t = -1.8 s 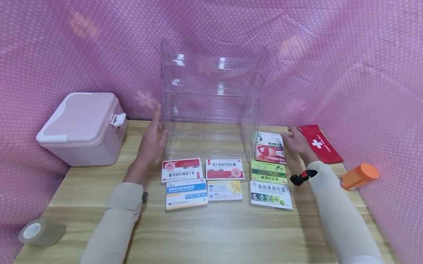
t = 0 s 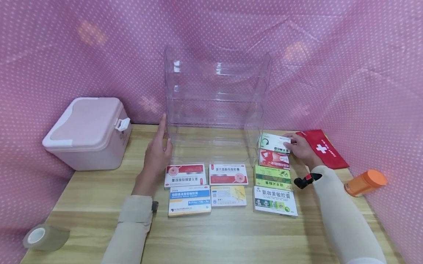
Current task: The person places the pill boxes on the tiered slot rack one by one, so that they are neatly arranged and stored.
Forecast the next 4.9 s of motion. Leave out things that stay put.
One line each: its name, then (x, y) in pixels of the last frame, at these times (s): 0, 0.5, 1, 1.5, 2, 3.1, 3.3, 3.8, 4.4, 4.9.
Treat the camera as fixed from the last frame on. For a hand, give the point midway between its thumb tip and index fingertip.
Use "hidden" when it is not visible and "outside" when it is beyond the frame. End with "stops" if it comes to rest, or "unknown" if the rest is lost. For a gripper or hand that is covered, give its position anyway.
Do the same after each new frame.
white and green pill box with black ring logo: (276, 143) (280, 140) (283, 135) (289, 125) (292, 114) (294, 112) (294, 110) (295, 103) (291, 97) (285, 94)
right hand: (280, 140) (287, 136) (291, 131) (297, 123) (302, 112) (303, 111) (303, 109) (305, 102) (301, 96) (295, 92)

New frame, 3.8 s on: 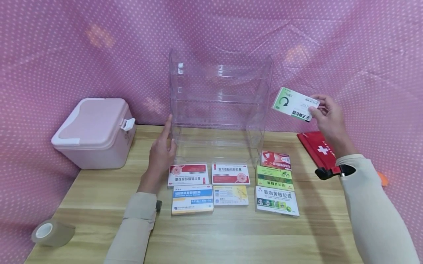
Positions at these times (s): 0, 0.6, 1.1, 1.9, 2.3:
white and green pill box with black ring logo: (296, 104) (292, 98) (287, 95) (264, 82) hidden
right hand: (306, 104) (301, 97) (296, 94) (274, 78) unknown

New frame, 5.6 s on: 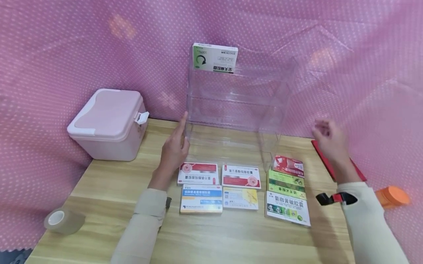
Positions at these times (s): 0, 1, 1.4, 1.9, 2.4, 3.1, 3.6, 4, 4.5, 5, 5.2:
red pill box: (288, 166) (288, 166) (288, 166) (291, 167) (292, 166) (293, 166) (294, 166) (296, 166) (298, 164) (300, 161) (301, 160)
right hand: (308, 123) (298, 166) (291, 164) (295, 162) (296, 162) (298, 162) (300, 162) (301, 161) (303, 159) (305, 157) (305, 156)

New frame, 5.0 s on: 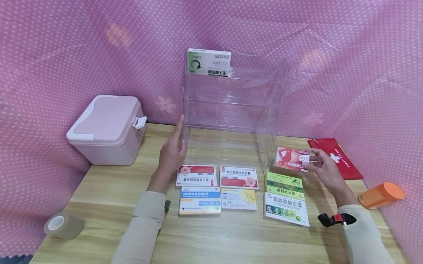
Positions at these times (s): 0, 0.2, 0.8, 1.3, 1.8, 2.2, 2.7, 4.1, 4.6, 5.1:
red pill box: (293, 159) (294, 158) (295, 155) (296, 153) (300, 144) (300, 129) (291, 103) (264, 49) (254, 62) (250, 64)
right hand: (300, 156) (301, 155) (302, 152) (303, 150) (308, 142) (309, 128) (302, 102) (277, 45) (266, 55) (265, 63)

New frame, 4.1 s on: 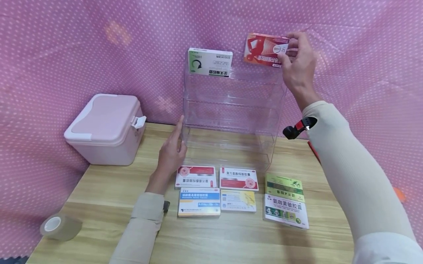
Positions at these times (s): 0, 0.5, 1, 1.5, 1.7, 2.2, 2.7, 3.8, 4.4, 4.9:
red pill box: (266, 50) (255, 63) stops
right hand: (279, 45) (268, 55) (267, 64) (288, 86) (296, 110) (302, 172) (298, 190) (298, 187) (300, 184) (301, 181)

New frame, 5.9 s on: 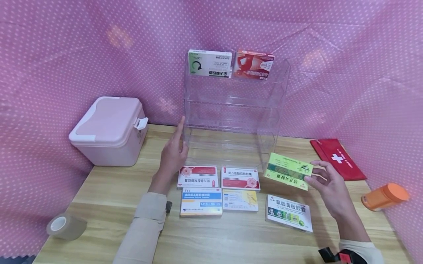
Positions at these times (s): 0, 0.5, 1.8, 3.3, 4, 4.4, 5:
lime green pill box with dark stripe: (289, 172) (285, 152) (254, 107) (224, 88) (209, 88) stops
right hand: (303, 169) (298, 153) (272, 107) (239, 86) (230, 86) (267, 94) (302, 162)

